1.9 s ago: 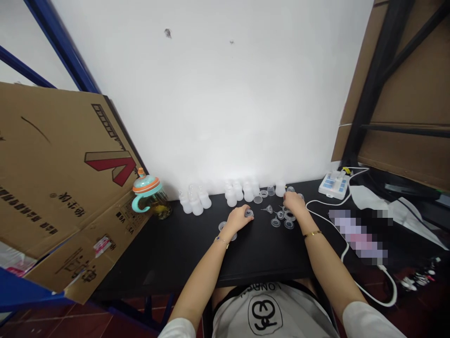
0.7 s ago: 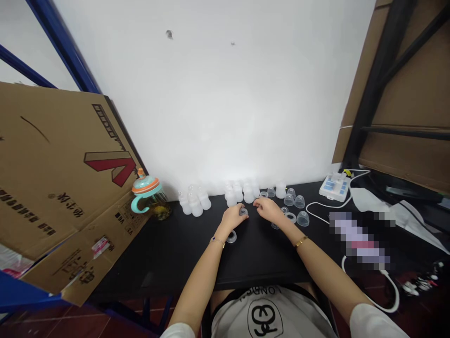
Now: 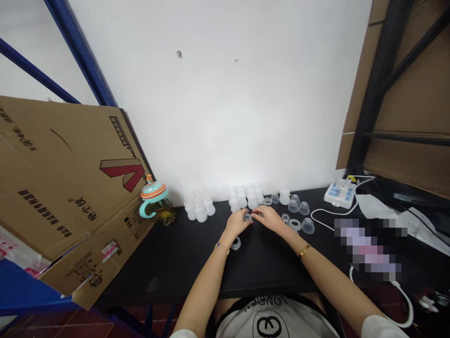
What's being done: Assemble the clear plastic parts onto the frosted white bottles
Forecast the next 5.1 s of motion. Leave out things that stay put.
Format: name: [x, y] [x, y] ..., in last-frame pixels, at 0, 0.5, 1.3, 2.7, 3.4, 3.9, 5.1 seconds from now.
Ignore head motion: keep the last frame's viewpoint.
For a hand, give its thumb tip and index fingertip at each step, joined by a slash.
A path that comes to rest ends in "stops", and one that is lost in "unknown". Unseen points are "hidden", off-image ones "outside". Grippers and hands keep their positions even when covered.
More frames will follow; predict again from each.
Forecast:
clear plastic collar ring: [247, 217] [249, 215] [254, 220] [253, 222] [260, 204] stops
left hand: [251, 221]/[250, 212] [253, 220]/[251, 201] [236, 207]/[228, 198] [240, 204]/[232, 199] [237, 198]/[240, 199] stops
right hand: [253, 214]/[252, 214] [252, 216]/[251, 214] [256, 217]/[255, 217] [255, 220]/[254, 219] [262, 201]/[261, 202] [265, 200]/[262, 199] [257, 205]/[258, 198]

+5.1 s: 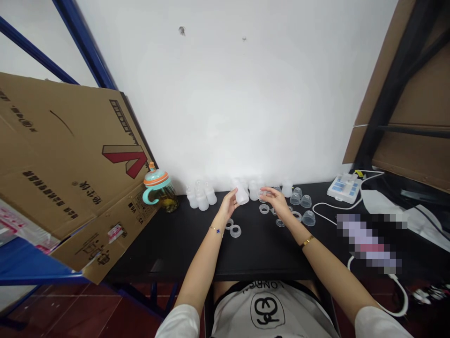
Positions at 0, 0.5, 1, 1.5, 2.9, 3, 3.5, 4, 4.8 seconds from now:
frosted white bottle: [241, 194] [242, 195] [241, 194] [242, 197] [248, 199] stops
left hand: [237, 188]/[240, 189] [240, 191]/[241, 189] [240, 190]/[241, 190] [244, 194]/[242, 191] [252, 201]/[251, 196] [253, 201]/[251, 196] [253, 202]/[252, 197] [254, 202]/[253, 198] [252, 199]/[253, 201]
right hand: [259, 197]/[261, 190] [262, 191]/[263, 190] [268, 190]/[265, 190] [266, 189]/[267, 190] stops

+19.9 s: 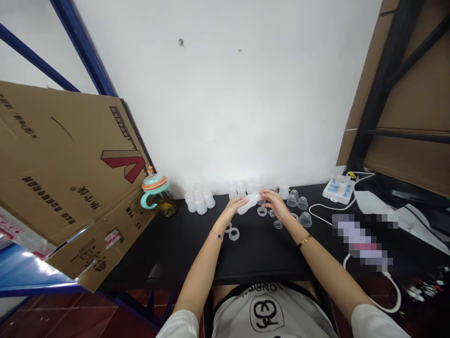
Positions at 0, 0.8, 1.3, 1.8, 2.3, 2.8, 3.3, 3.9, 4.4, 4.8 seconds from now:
right hand: [262, 194]/[260, 194] [261, 193]/[262, 195] [261, 192]/[262, 196] [261, 193]/[262, 196] [260, 193]/[261, 196] [261, 193]/[262, 197] [261, 194]/[262, 198] [262, 194]/[263, 197] [259, 191]/[262, 202] [260, 192]/[266, 204]

